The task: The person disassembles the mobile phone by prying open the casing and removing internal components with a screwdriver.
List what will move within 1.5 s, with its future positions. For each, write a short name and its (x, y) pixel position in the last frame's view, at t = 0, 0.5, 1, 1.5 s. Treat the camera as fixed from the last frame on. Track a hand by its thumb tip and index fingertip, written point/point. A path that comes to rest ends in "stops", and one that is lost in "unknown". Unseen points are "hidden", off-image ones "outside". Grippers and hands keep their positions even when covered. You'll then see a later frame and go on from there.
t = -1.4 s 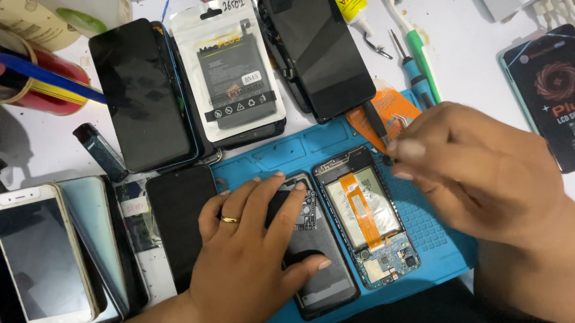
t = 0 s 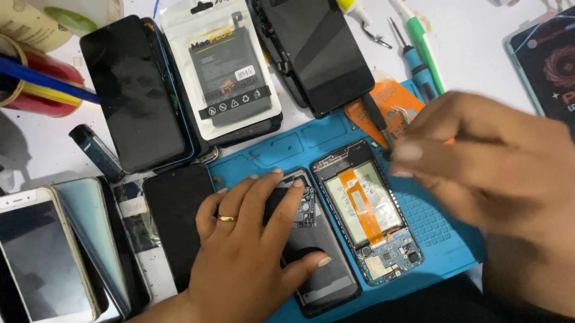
small black plastic phone component: (388, 156) (410, 157) (433, 158) (403, 158)
right hand: (412, 164)/(399, 147) (426, 164)/(415, 142) (422, 174)/(416, 127) (402, 181)/(426, 147)

